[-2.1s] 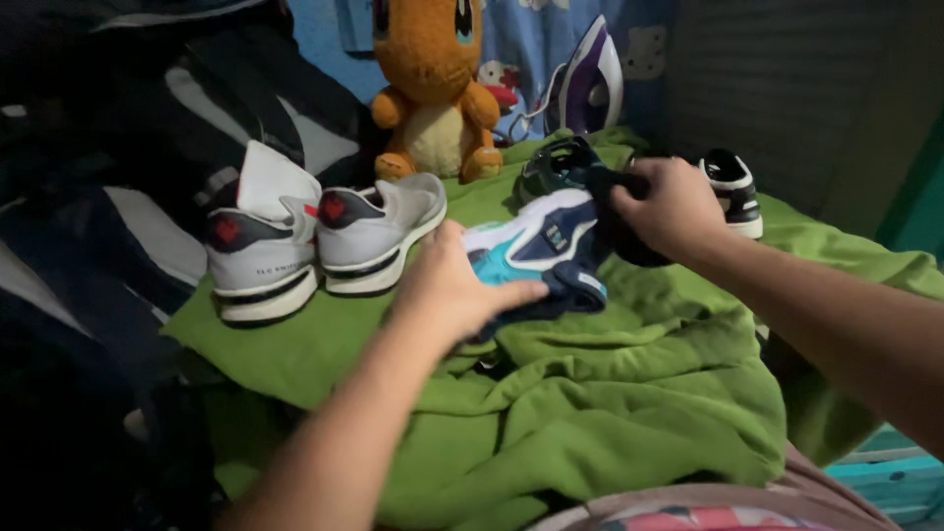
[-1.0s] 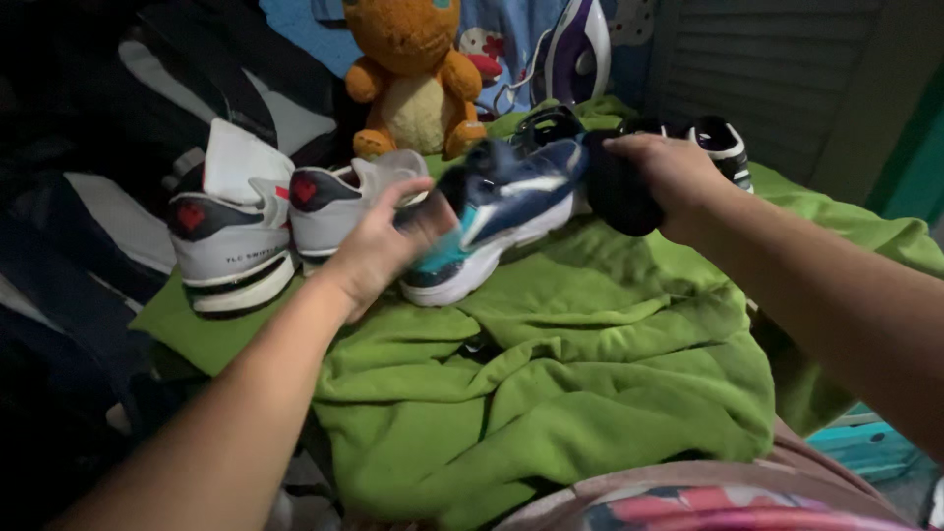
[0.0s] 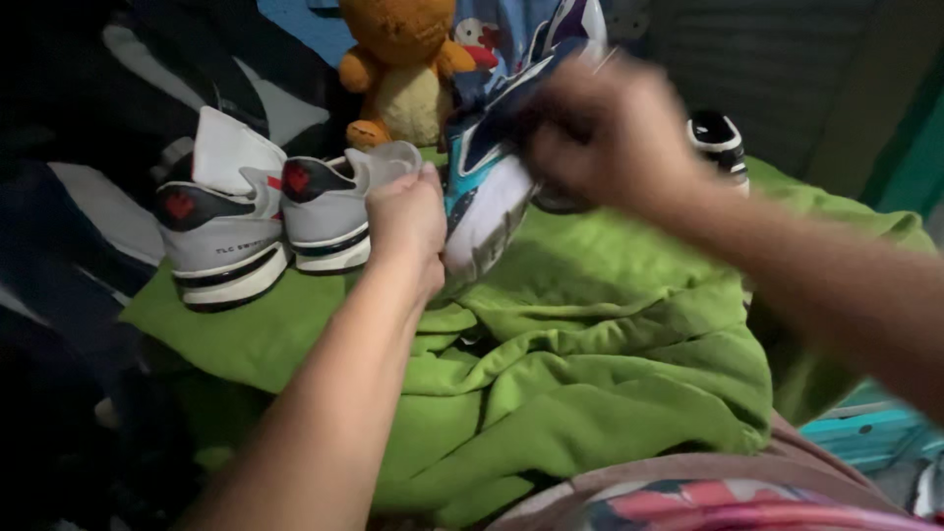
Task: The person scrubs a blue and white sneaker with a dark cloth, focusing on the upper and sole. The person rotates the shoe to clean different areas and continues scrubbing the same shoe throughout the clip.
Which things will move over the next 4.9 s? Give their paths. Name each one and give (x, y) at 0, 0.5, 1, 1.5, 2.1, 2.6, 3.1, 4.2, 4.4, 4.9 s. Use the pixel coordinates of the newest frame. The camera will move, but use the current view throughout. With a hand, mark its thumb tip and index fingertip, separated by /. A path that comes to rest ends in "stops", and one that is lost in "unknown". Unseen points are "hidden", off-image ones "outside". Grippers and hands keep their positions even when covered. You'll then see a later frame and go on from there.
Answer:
blue and white sneaker: (499, 165) (509, 166) (530, 168) (505, 173) (528, 160) (455, 131) (476, 134) (481, 145) (524, 115) (486, 133)
dark cloth: (553, 125) (649, 61) (658, 79) (534, 173) (569, 75) (509, 129) (532, 101) (553, 108) (625, 102) (558, 165)
left hand: (430, 161)/(448, 186) (411, 160)/(426, 173) (441, 155)/(446, 168) (430, 180)/(443, 197) (465, 119)/(499, 148) (440, 115)/(454, 130) (458, 138)/(476, 110) (458, 179)/(486, 146) (470, 159)/(497, 135) (494, 121)/(390, 110)
right hand: (544, 135)/(537, 109) (610, 19)/(594, 52) (612, 28)/(642, 27) (496, 178)/(515, 157) (527, 37)/(538, 36) (470, 159)/(494, 141) (485, 118)/(513, 88) (528, 80)/(540, 88) (620, 25)/(613, 41) (560, 82)/(533, 100)

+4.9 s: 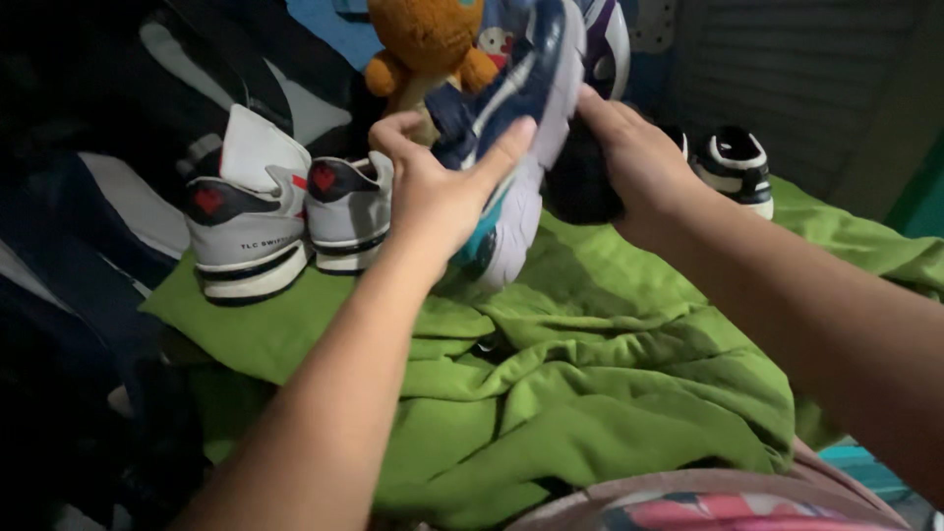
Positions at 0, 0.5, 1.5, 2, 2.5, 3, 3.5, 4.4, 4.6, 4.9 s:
blue and white sneaker: (513, 140) (540, 146) (510, 152) (531, 153) (543, 171) (506, 174) (490, 156) (490, 156) (490, 147) (494, 161)
dark cloth: (581, 174) (628, 57) (587, 83) (603, 47) (605, 161) (560, 142) (566, 122) (586, 35) (513, 194) (593, 39)
left hand: (523, 129)/(420, 115) (546, 165)/(510, 157) (513, 139)/(470, 174) (529, 146)/(495, 151) (553, 156)/(518, 165) (504, 133)/(480, 161) (475, 124)/(457, 156) (473, 119)/(452, 157) (476, 128)/(458, 158) (479, 125)/(458, 158)
right hand: (587, 93)/(559, 109) (556, 11)/(575, 19) (557, 81)/(571, 79) (580, 16)/(590, 18) (583, 147)/(592, 124) (539, 130)/(550, 121) (537, 118)/(539, 83) (558, 44)/(556, 46) (509, 168)/(512, 152) (567, 9)/(565, 3)

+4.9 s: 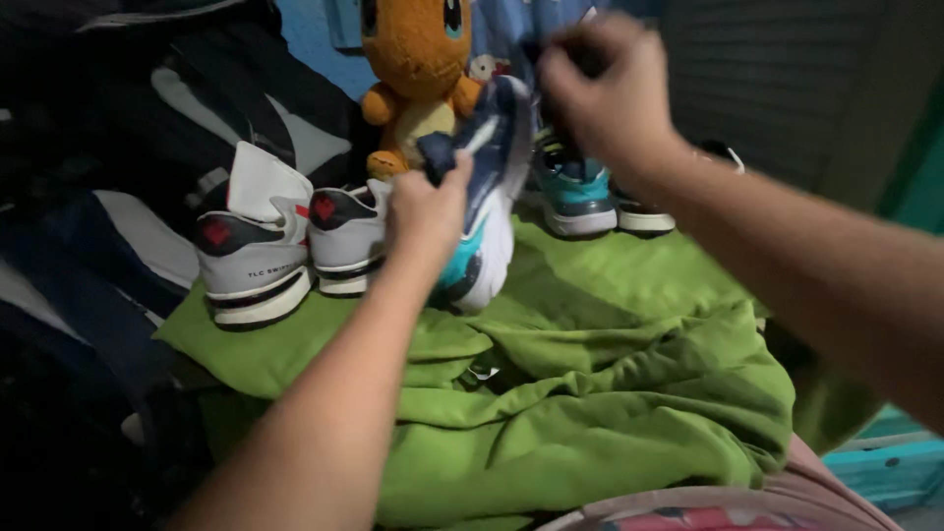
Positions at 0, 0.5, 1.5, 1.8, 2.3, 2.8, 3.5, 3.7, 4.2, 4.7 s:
blue and white sneaker: (484, 189) (491, 194) (561, 150) (547, 256) (508, 266) (502, 216) (514, 226) (520, 228) (500, 186) (478, 216)
dark cloth: (568, 77) (584, 99) (637, 216) (664, 209) (598, 231) (590, 197) (579, 198) (608, 237) (577, 188) (553, 228)
left hand: (468, 157)/(450, 187) (481, 160)/(463, 193) (523, 203)/(538, 138) (492, 304)/(515, 237) (473, 218)/(437, 243) (436, 148)/(423, 163) (451, 163)/(450, 167) (444, 165)/(439, 172) (566, 183)/(400, 121) (481, 177)/(382, 199)
right hand: (541, 51)/(541, 45) (554, 97)/(562, 85) (625, 165)/(610, 178) (654, 173)/(633, 192) (584, 200)/(591, 177) (563, 187)/(572, 178) (548, 170)/(557, 154) (580, 199)/(590, 197) (547, 139)/(550, 140) (522, 200)/(527, 199)

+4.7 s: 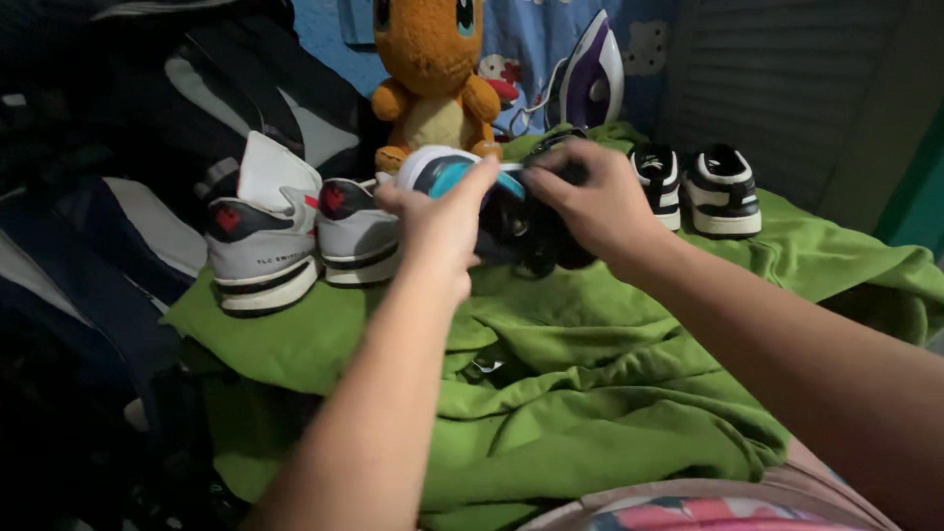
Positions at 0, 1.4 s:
blue and white sneaker: (487, 199) (488, 162)
dark cloth: (561, 214) (616, 200)
left hand: (491, 159)/(391, 181) (409, 120)/(422, 171)
right hand: (531, 185)/(535, 184) (583, 171)/(587, 166)

